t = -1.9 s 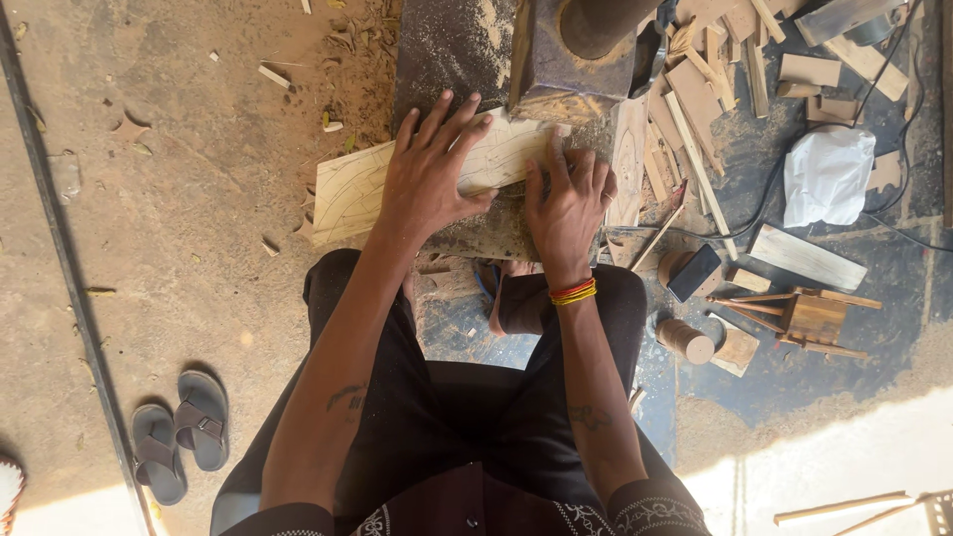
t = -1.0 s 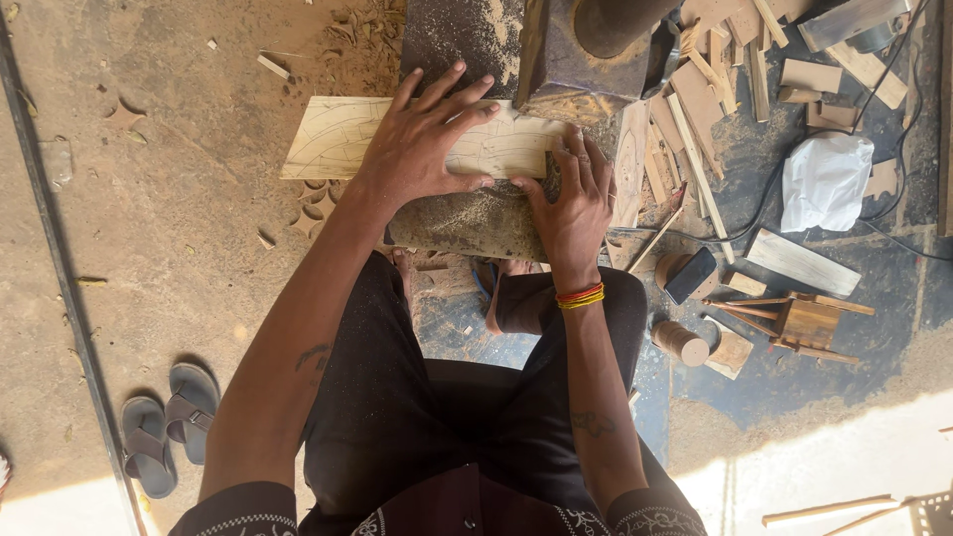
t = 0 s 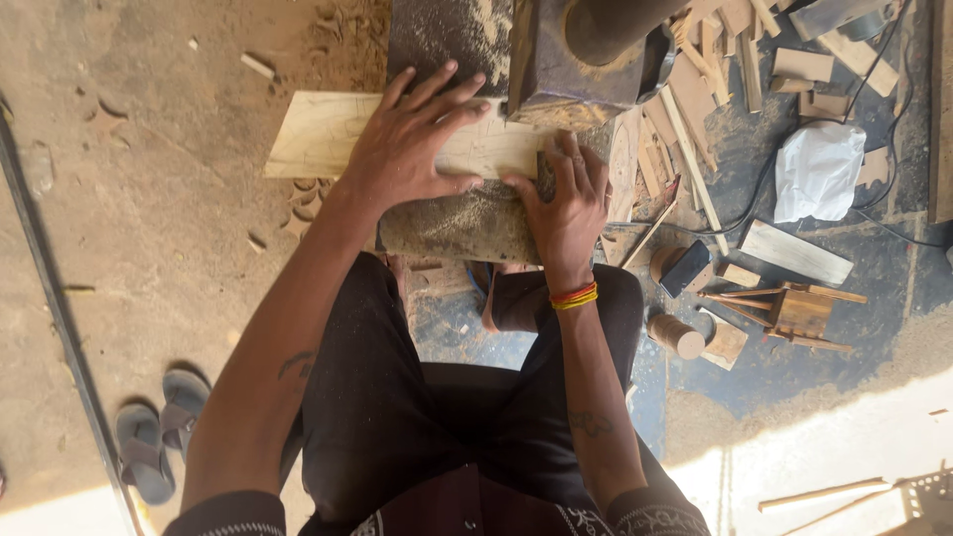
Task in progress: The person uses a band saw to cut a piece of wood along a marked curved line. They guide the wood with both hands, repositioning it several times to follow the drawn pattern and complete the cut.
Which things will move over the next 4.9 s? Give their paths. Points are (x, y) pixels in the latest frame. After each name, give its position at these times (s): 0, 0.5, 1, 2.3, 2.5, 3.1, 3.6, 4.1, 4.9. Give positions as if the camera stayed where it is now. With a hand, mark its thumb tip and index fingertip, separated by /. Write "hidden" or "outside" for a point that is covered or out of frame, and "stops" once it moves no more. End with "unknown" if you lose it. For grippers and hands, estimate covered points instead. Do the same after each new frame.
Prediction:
pale wooden board with drawn pattern: (417, 137) (410, 127) (409, 125) (421, 70) (437, 68) (479, 73) (483, 70) (485, 78) (493, 84)
left hand: (477, 193)/(482, 110) (470, 187)/(481, 105) (471, 185)/(482, 101) (466, 91)/(471, 46) (472, 85)/(479, 38) (495, 66)/(505, 18) (493, 52)/outside (501, 55)/(507, 7) (502, 59)/(507, 10)
right hand: (505, 177)/(551, 149) (508, 174)/(550, 149) (507, 172)/(549, 142) (507, 183)/(534, 160) (500, 186)/(529, 162) (500, 198)/(507, 174) (505, 218)/(500, 176) (500, 187)/(507, 183) (511, 192)/(513, 187)

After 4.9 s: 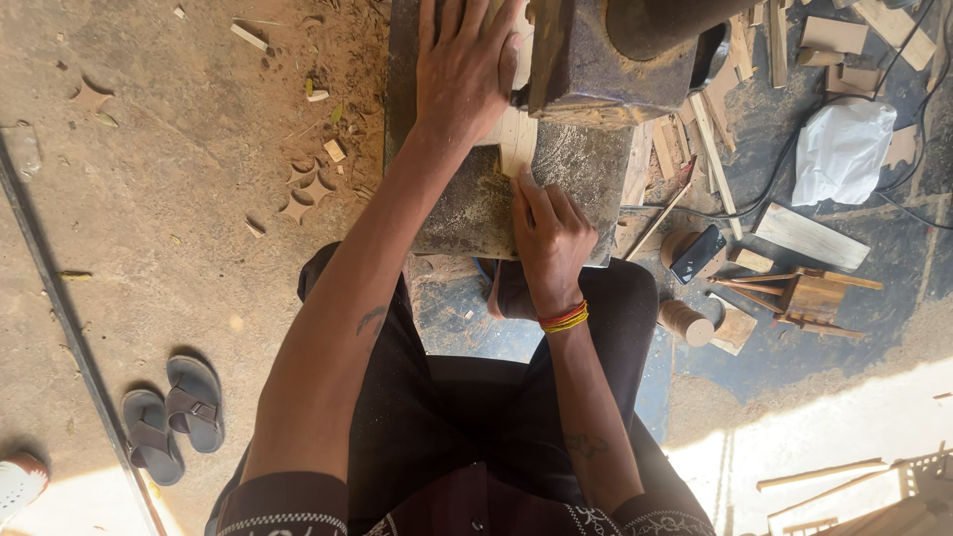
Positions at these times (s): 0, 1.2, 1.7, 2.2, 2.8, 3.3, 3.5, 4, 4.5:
left hand: (513, 34)/outside (509, 26)/outside (510, 23)/(510, 3) unknown
right hand: (521, 182)/(524, 176) (518, 176)/(524, 176) (519, 171)/(523, 171) (519, 167)/(525, 165) (520, 167)/(526, 159) (521, 162)/(526, 157) (522, 160)/(526, 152) (523, 158)/(528, 148) (525, 157)/(531, 144)

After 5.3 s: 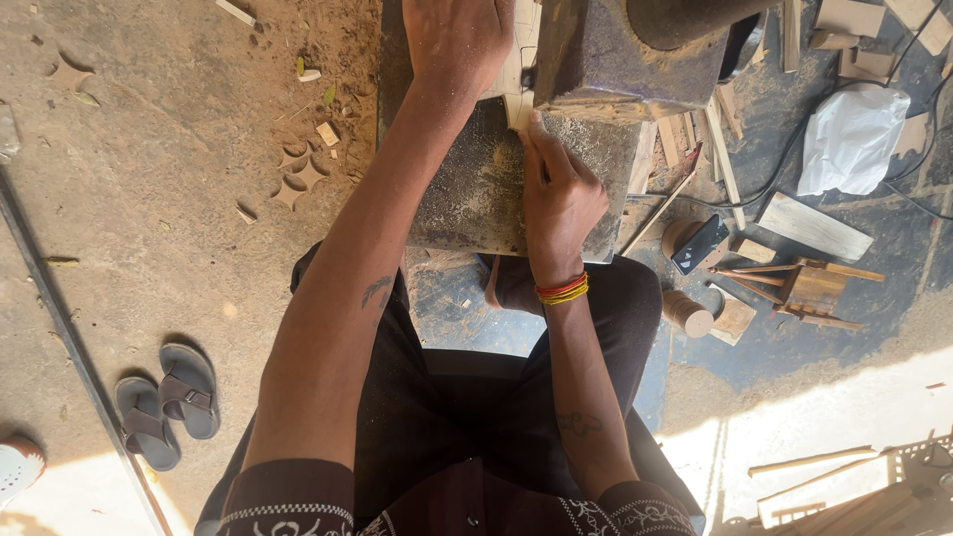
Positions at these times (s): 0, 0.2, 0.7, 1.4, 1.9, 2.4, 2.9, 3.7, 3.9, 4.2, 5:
left hand: outside/(487, 19) outside/(483, 25) (497, 108)/(526, 44) (500, 94)/(529, 37) (503, 91)/(527, 36) (498, 89)/(521, 33) (498, 88)/(521, 28) (500, 83)/(523, 20) (500, 82)/(526, 16) (501, 80)/(522, 16) (501, 73)/(521, 8)
right hand: (532, 142)/(535, 130) (532, 140)/(536, 125) (530, 139)/(533, 119) (526, 162)/(530, 116) (527, 158)/(534, 114) (529, 155)/(534, 112) (530, 151)/(534, 110) (535, 146)/(539, 104) (537, 145)/(539, 103) stops

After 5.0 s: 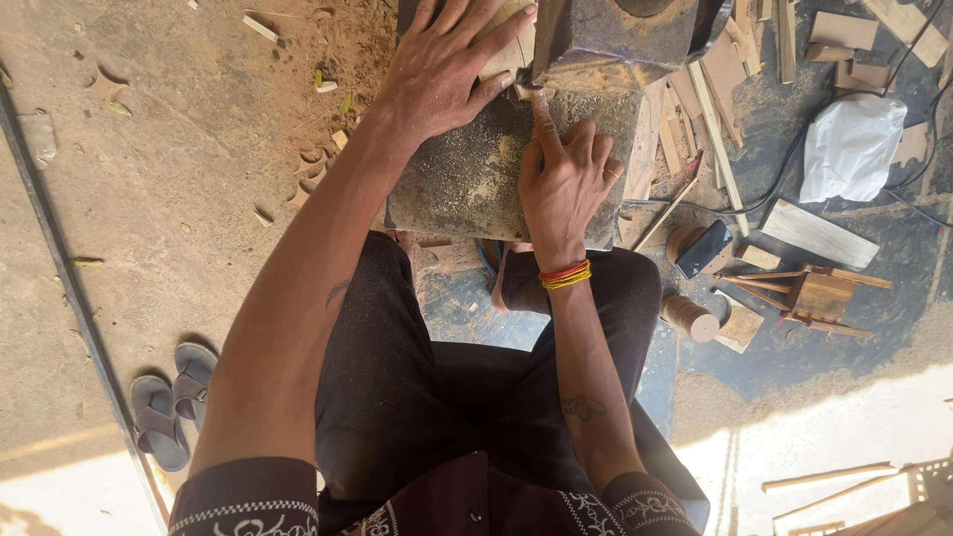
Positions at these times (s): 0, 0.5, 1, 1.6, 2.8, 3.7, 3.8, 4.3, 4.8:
pale wooden board with drawn pattern: (505, 39) (504, 39) (501, 39) (502, 38) outside outside stops
small curved wood piece: hidden hidden hidden hidden (550, 145) (520, 148) (516, 145) (516, 149) (512, 131)
left hand: (507, 76)/(524, 15) (505, 73)/(522, 11) (505, 72)/(520, 9) (506, 71)/(517, 7) outside (445, 14)/outside (456, 84)/(462, 66) (508, 189)/(511, 125) (502, 169)/(508, 108)
right hand: (541, 136)/(543, 98) (542, 134)/(544, 93) (540, 134)/(543, 95) (538, 131)/(542, 94) (559, 164)/(571, 171) (511, 185)/(530, 172) (515, 187)/(525, 170) (525, 172)/(531, 145) (513, 169)/(524, 127)

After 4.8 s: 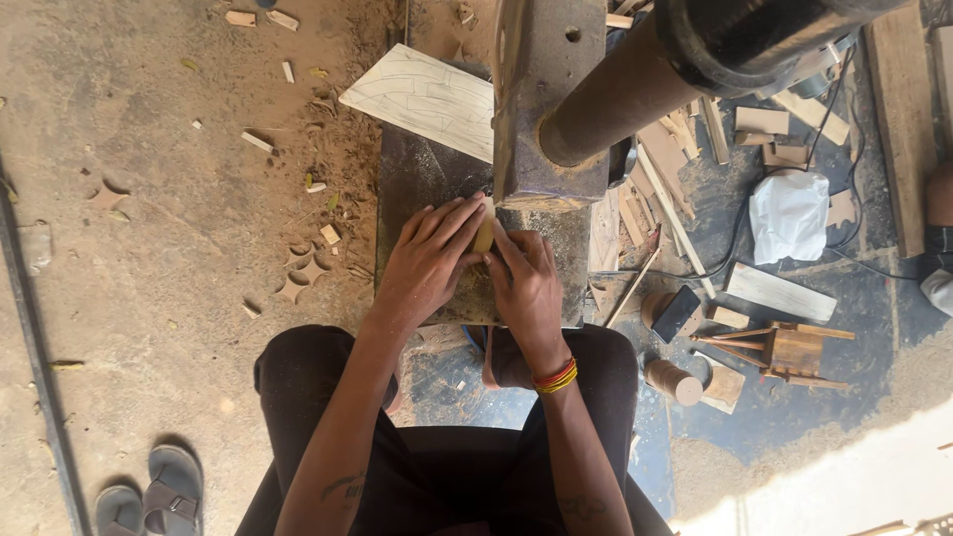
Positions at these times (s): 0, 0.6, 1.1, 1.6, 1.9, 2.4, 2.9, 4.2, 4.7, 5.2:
small curved wood piece: (485, 225) (483, 224) (483, 222) (484, 219) (483, 218) (485, 214) (485, 210) (486, 207) stops
left hand: (479, 257)/(480, 206) (479, 253)/(481, 202) (473, 249)/(478, 200) (475, 248)/(477, 198) (477, 245)/(479, 195) (466, 238)/(476, 197) (453, 228)/(477, 194) (445, 221)/(477, 195) stops
right hand: (489, 257)/(495, 222) (486, 255)/(494, 222) (486, 253)/(493, 220) (491, 250)/(495, 217) (494, 248)/(495, 215) (501, 253)/(492, 224) (484, 278)/(482, 239) (483, 274)/(491, 249) (486, 274)/(494, 245) (486, 273)/(495, 236)

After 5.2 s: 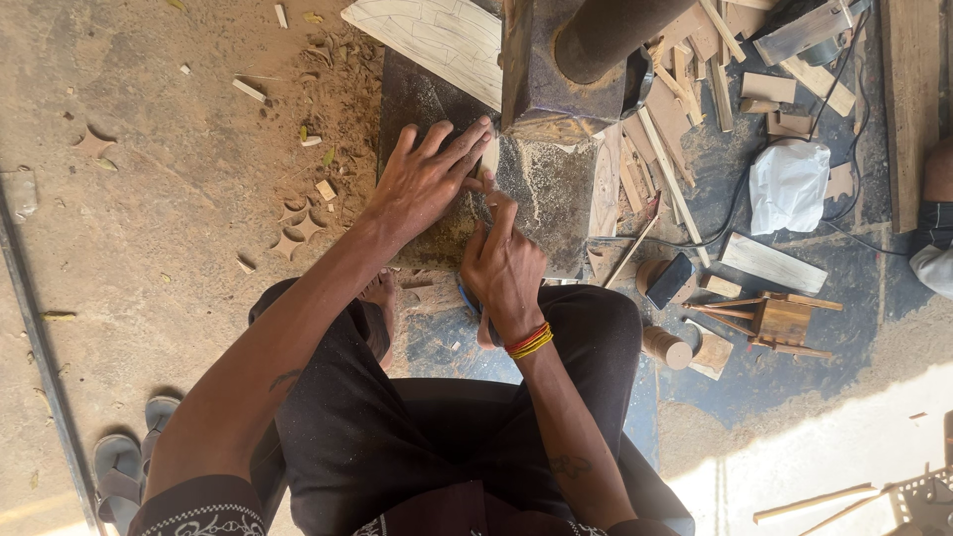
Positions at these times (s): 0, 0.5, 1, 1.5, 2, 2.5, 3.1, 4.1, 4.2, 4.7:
left hand: (447, 175)/(478, 143) (448, 173)/(478, 140) (451, 173)/(477, 140) (449, 171)/(478, 138) (450, 169)/(479, 135) (450, 168)/(479, 133) (450, 165)/(479, 131) (449, 162)/(478, 128) stops
right hand: (486, 226)/(497, 187) (485, 222)/(496, 186) (485, 221)/(499, 176) (485, 221)/(497, 175) (485, 218)/(498, 174) (484, 216)/(499, 178) (485, 214)/(499, 169) (486, 210)/(501, 164) (486, 208)/(501, 165) (492, 201)/(501, 181)

